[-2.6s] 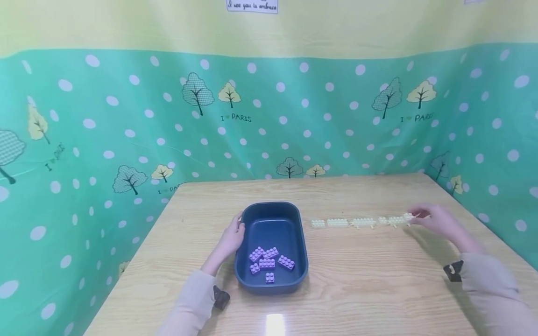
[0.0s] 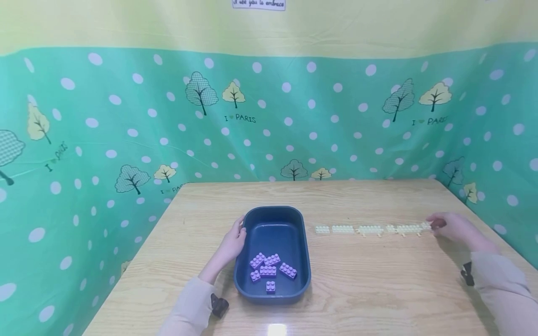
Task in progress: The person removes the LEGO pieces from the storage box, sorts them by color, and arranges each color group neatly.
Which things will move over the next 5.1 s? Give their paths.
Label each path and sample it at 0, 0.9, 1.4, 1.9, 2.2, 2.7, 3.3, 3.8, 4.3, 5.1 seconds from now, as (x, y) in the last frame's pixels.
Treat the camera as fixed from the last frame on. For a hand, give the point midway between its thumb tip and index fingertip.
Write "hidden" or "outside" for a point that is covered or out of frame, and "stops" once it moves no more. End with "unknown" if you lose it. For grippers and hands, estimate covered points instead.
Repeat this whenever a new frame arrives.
right hand: (432, 228) (406, 218) (371, 217) (333, 220) (310, 225) (278, 245) (266, 259) (267, 261) (271, 257) (272, 259)

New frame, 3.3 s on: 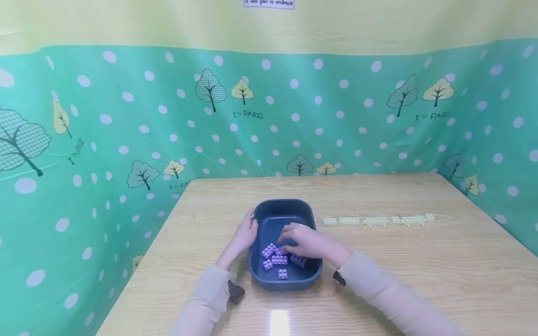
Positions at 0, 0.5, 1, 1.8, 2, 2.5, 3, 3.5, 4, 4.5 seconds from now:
purple rectangular LEGO brick: (282, 251) (282, 251) (284, 247) (283, 249) (282, 249) (281, 248) (279, 236) (293, 220) (314, 213) (330, 217)
right hand: (277, 249) (279, 251) (282, 247) (283, 249) (282, 250) (279, 248) (279, 238) (293, 222) (315, 215) (333, 219)

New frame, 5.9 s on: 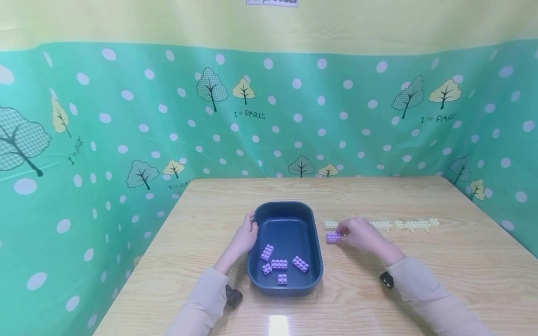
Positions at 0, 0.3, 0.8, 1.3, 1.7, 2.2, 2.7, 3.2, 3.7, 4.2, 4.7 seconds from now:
right hand: (335, 240) (332, 242) (331, 243) (333, 244) (336, 227) (324, 215) (296, 224) (281, 236) (275, 247) (274, 255) (274, 265)

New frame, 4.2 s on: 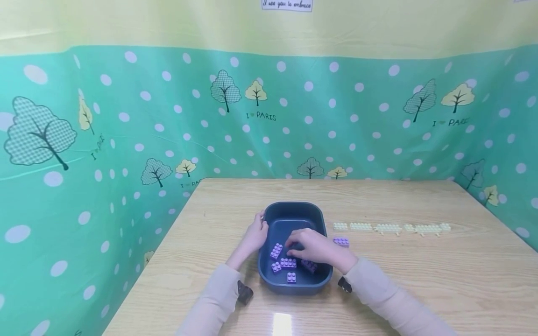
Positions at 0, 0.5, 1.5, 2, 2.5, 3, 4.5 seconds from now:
purple rectangular LEGO brick: (288, 262) (287, 262) (289, 255) (289, 255) (283, 247) (292, 234) (343, 226)
right hand: (284, 254) (284, 263) (287, 256) (288, 256) (283, 249) (292, 236) (343, 229)

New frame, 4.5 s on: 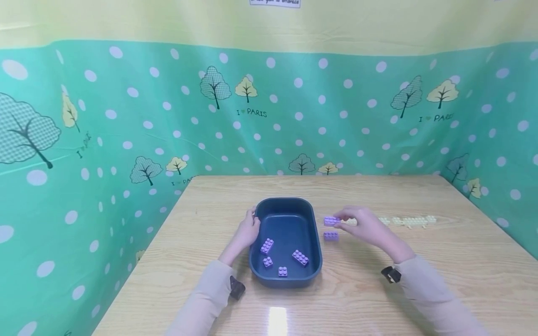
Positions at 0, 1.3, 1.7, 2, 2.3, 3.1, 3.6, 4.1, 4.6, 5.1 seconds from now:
purple rectangular LEGO brick: (332, 221) (351, 235) stops
right hand: (333, 224) (353, 237) (351, 238) (349, 240) (348, 240) (344, 225) (307, 222) (282, 235) (272, 244) (272, 250)

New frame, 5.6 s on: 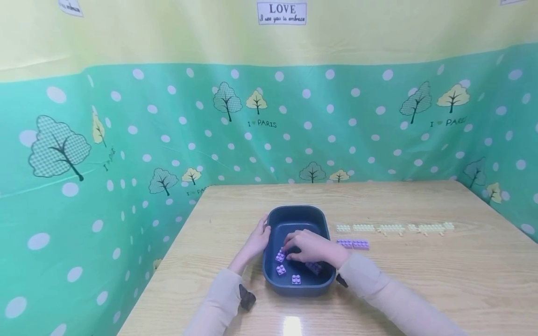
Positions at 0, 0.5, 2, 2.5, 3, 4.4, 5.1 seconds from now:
purple rectangular LEGO brick: (281, 255) (284, 256) (287, 246) (298, 238) (311, 236) (358, 228) (371, 233)
right hand: (281, 257) (283, 258) (287, 248) (297, 241) (311, 237) (360, 230) (373, 233)

